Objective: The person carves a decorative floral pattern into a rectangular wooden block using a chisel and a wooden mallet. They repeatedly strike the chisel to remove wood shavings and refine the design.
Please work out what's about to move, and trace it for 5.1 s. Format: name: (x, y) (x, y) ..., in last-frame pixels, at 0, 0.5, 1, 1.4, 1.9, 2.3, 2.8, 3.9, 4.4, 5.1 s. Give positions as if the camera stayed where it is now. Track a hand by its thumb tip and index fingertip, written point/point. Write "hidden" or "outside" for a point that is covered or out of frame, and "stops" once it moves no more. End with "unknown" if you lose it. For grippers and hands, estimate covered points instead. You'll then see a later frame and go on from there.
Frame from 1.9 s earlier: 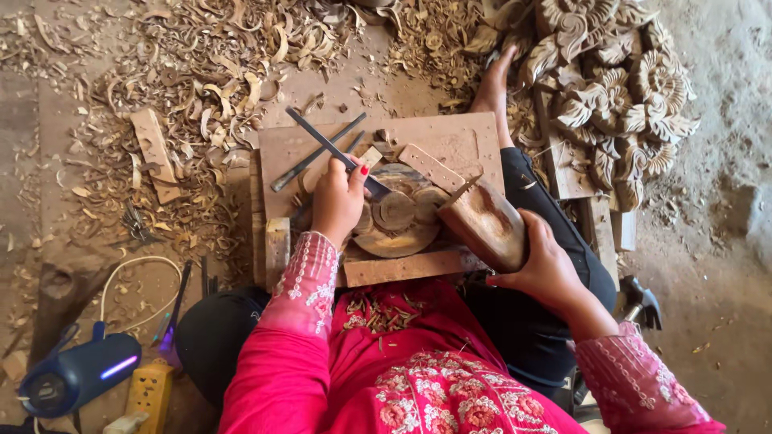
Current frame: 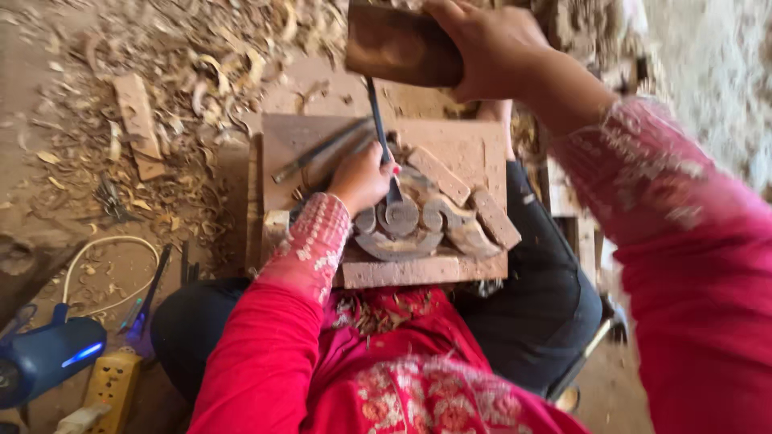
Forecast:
flat metal chisel: (382, 139) (387, 136) (328, 189) (490, 215) (484, 183) (478, 171) (478, 174) (488, 243) (479, 243) (458, 242)
wooden block mallet: (408, 46) (479, 66) (506, 237) (554, 246) (637, 230) (597, 151) (685, 160) (626, 283) (590, 317) (613, 306)
left hand: (393, 163)/(383, 159) (396, 168)/(384, 160) (318, 187)/(337, 189) (524, 227)/(513, 212) (512, 174)/(504, 175) (506, 158)/(495, 167) (507, 163)/(495, 172) (521, 261)/(502, 252) (508, 259)/(486, 249) (485, 238)/(464, 244)
right hand: (433, 40)/(443, 1) (463, 109)/(521, 22) (502, 287)/(546, 235) (537, 275)/(571, 233) (618, 269)/(675, 199) (591, 200)/(599, 125) (705, 169)/(691, 137) (619, 310)/(644, 253) (552, 341)/(610, 291) (574, 352)/(646, 302)

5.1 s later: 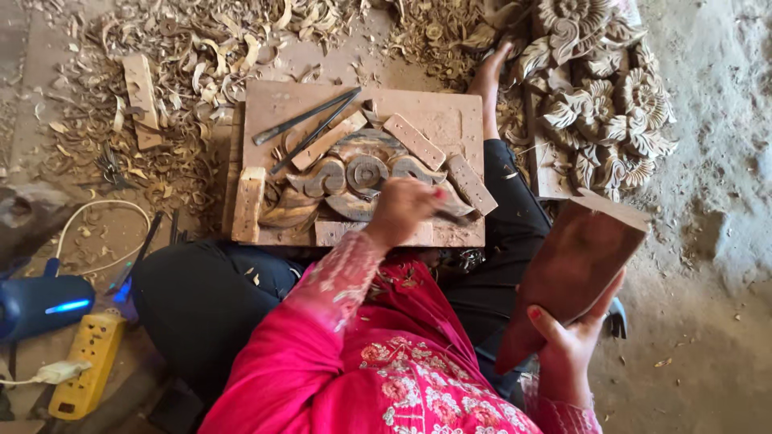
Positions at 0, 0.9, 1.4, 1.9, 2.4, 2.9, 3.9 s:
flat metal chisel: (422, 205) (372, 247) (366, 241) (370, 252) (304, 150) (281, 173) (303, 165)
wooden block mallet: (577, 271) (487, 299) (371, 339) (357, 422) (456, 264) (451, 209) (203, 104)
left hand: (446, 199)/(429, 209) (388, 261)/(366, 254) (382, 262)/(362, 254) (380, 258)/(364, 251) (253, 125)/(303, 153) (288, 165)/(282, 167) (326, 165)/(319, 163)
right hand: (535, 316)/(611, 268) (464, 359)/(529, 298) (405, 393)/(390, 358) (386, 403)/(369, 387) (442, 314)/(486, 263) (442, 258)/(478, 197) (249, 144)/(121, 87)

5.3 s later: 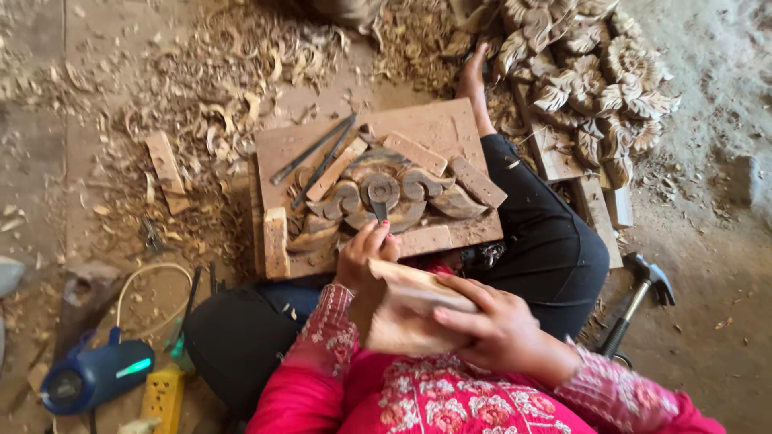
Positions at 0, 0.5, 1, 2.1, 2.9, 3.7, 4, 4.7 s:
flat metal chisel: (384, 235) (436, 223) (442, 191) (431, 211) (242, 162) (206, 276) (214, 275) (226, 244)
wooden block mallet: (408, 311) (565, 250) (637, 201) (562, 203) (528, 211) (463, 212) stops
left hand: (396, 234)/(395, 235) (459, 234)/(464, 220) (491, 192)/(473, 192) (489, 229)/(462, 213) (282, 131)/(235, 119) (210, 290)/(208, 282) (219, 290)/(215, 283) (224, 248)/(221, 235)
right hand: (457, 338)/(436, 310) (541, 294)/(608, 247) (589, 259)/(689, 210) (550, 222)/(590, 162) (518, 236)/(558, 181) (467, 258)/(495, 193) stops

